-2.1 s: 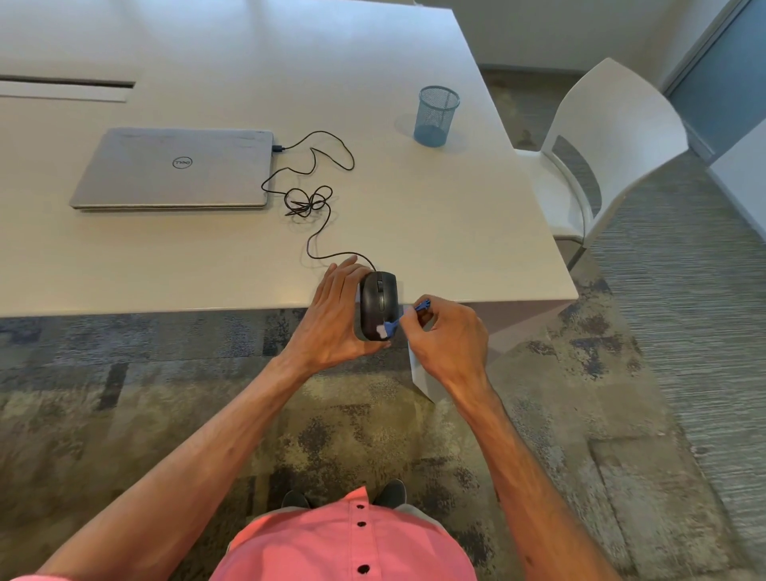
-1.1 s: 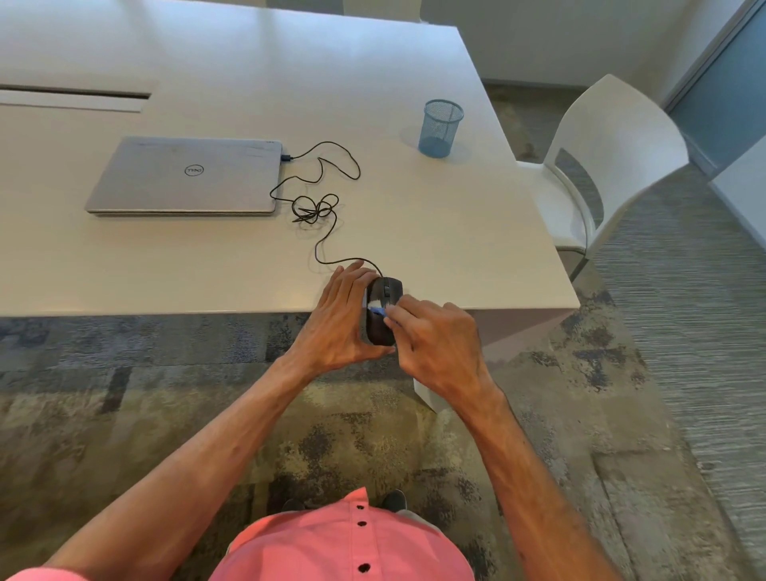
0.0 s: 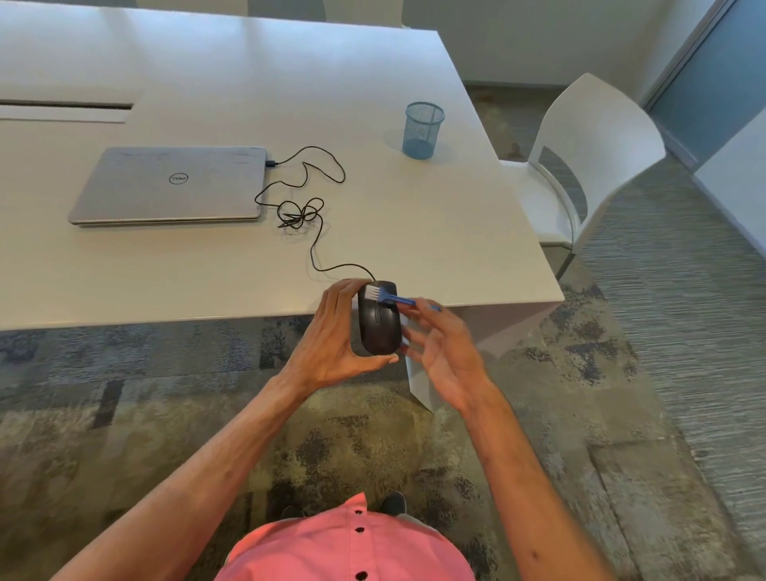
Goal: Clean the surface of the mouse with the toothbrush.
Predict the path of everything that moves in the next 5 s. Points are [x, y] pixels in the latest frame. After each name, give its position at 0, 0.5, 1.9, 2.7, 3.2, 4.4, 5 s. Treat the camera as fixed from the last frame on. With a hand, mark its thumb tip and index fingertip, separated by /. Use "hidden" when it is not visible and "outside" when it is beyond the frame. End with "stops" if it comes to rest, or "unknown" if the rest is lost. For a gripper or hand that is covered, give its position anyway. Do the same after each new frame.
black wired mouse: [379, 317] [377, 322] [375, 322] [370, 310] stops
small blue toothbrush: [402, 301] [399, 304] [412, 337] [413, 317] [416, 309] [415, 323] [422, 322]
left hand: [397, 355]/[365, 281] [393, 358]/[377, 277] [396, 363]/[367, 281] [394, 348]/[360, 271] [390, 348]/[357, 274] [396, 344]/[363, 268] [396, 346]/[362, 265]
right hand: [414, 304]/[405, 305] [410, 306]/[394, 305] [417, 326]/[419, 340] [420, 308]/[420, 319] [421, 307]/[422, 313] [427, 315]/[421, 323] [435, 317]/[426, 324]

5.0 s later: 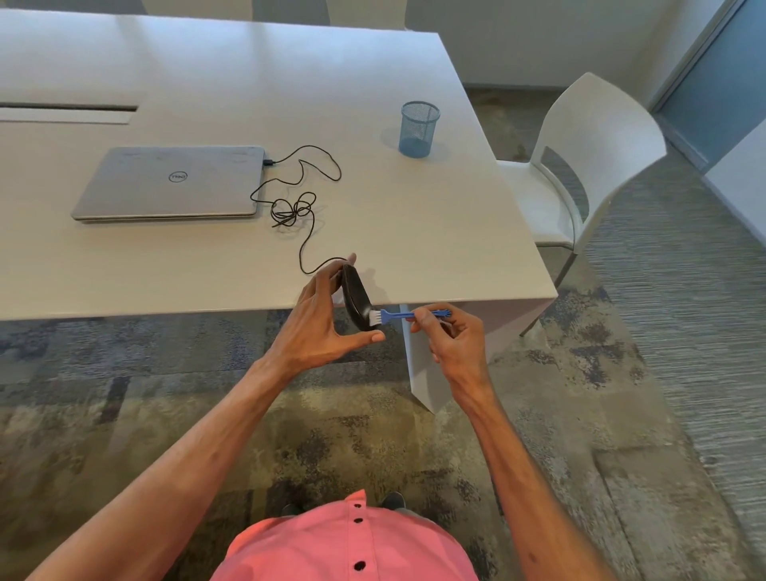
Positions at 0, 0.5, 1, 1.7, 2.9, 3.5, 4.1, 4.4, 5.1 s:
small blue toothbrush: [409, 315] [396, 284] [396, 291] [417, 290] [385, 283] [388, 285] [383, 271] [383, 281] [376, 286]
right hand: [422, 311]/[414, 317] [405, 278]/[396, 291] [411, 285]/[402, 296] [431, 286]/[419, 296] [388, 289]/[378, 293] [402, 290]/[390, 287] [388, 271]/[389, 272] [389, 279]/[392, 287] [379, 282]/[383, 289]

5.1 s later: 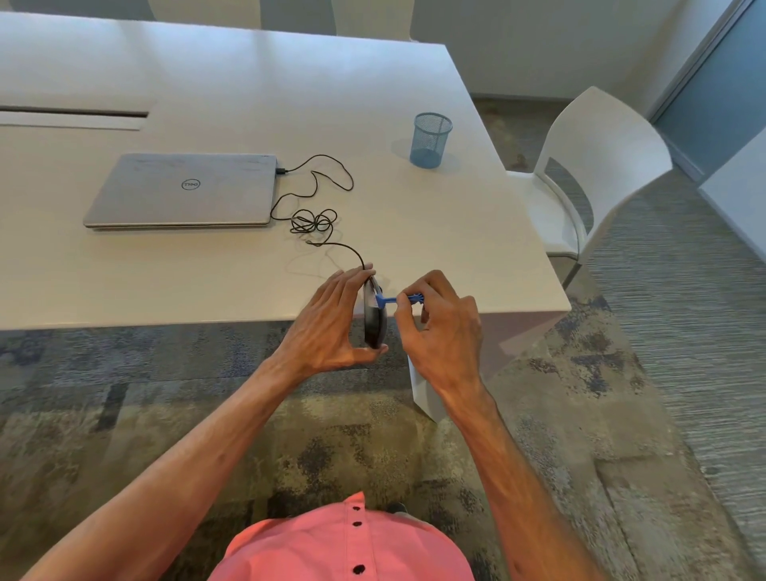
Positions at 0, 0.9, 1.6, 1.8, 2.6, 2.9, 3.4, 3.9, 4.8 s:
black wired mouse: [373, 313] [370, 310] [366, 302] [364, 300] [360, 296] [361, 297] [360, 298] [362, 302] [349, 301]
small blue toothbrush: [397, 300] [404, 337] [401, 314] [398, 316] [417, 313] [410, 319] [411, 320] [400, 300] [405, 315]
left hand: [388, 350]/[367, 268] [388, 351]/[363, 269] [388, 337]/[359, 263] [386, 336]/[358, 263] [381, 333]/[353, 260] [382, 334]/[354, 261] [383, 335]/[353, 260] [382, 340]/[350, 253] [370, 343]/[340, 259]
right hand: [401, 296]/[404, 302] [401, 321]/[409, 337] [406, 306]/[407, 318] [404, 309]/[404, 319] [425, 308]/[420, 315] [419, 314]/[416, 320] [422, 317]/[419, 324] [411, 293]/[404, 303] [417, 309]/[408, 320]

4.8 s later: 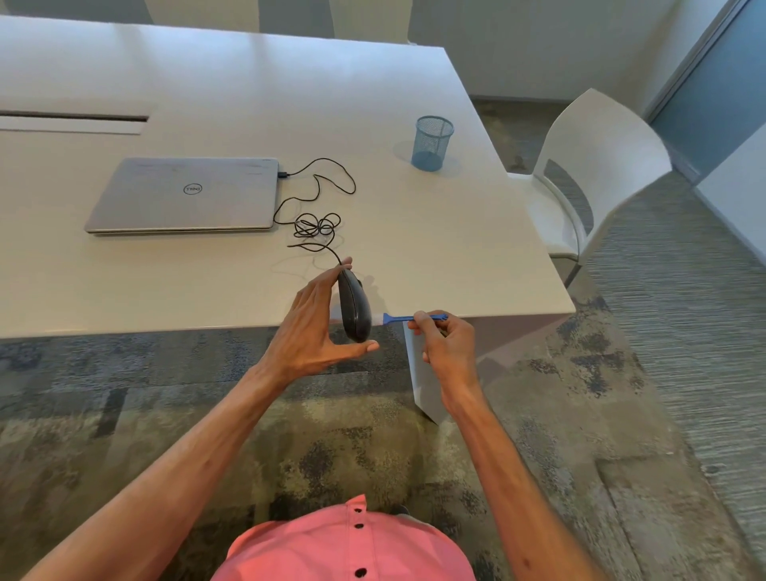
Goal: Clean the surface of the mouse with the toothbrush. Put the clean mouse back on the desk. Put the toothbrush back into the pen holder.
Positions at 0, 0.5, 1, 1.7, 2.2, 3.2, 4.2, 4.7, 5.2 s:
black wired mouse: [354, 305] [357, 304] [362, 300] [374, 289] [389, 273] [360, 219] stops
small blue toothbrush: [410, 319] [408, 326] [412, 312] [419, 274] [396, 249] [367, 201] [386, 193] [389, 187] [446, 120]
left hand: [377, 348]/[345, 263] [379, 344]/[347, 263] [384, 343]/[352, 258] [398, 329]/[361, 246] [413, 315]/[376, 237] [371, 247]/[356, 193] [370, 234]/[349, 188] [360, 182]/[361, 173] [395, 165]/[379, 146]
right hand: [423, 313]/[414, 324] [420, 321]/[417, 331] [426, 307]/[419, 320] [427, 278]/[414, 280] [405, 255]/[394, 261] [382, 202]/[373, 203] [389, 190]/[378, 199] [392, 184]/[389, 188] [447, 120]/[449, 126]

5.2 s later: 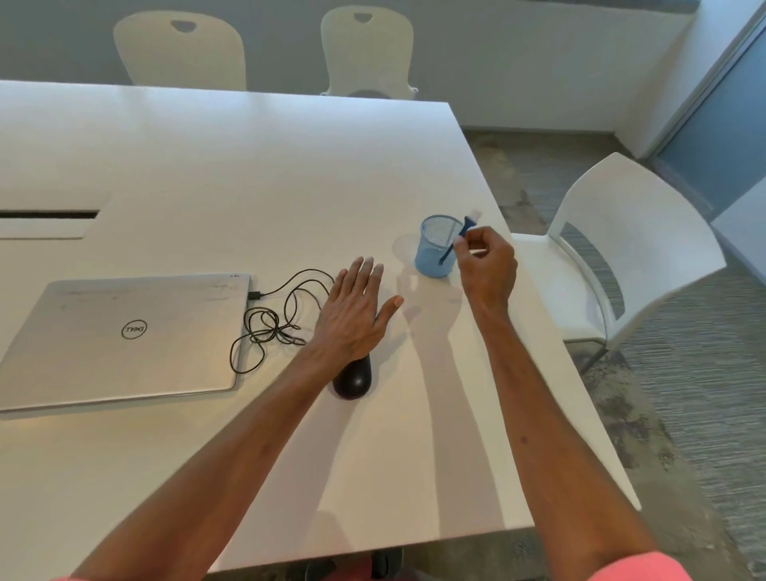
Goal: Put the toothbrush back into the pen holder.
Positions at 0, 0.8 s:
small blue toothbrush: [460, 237] [438, 232]
left hand: [396, 296]/[375, 262] [425, 256]/[408, 223]
right hand: [462, 237]/[463, 243] [436, 234]/[444, 233]

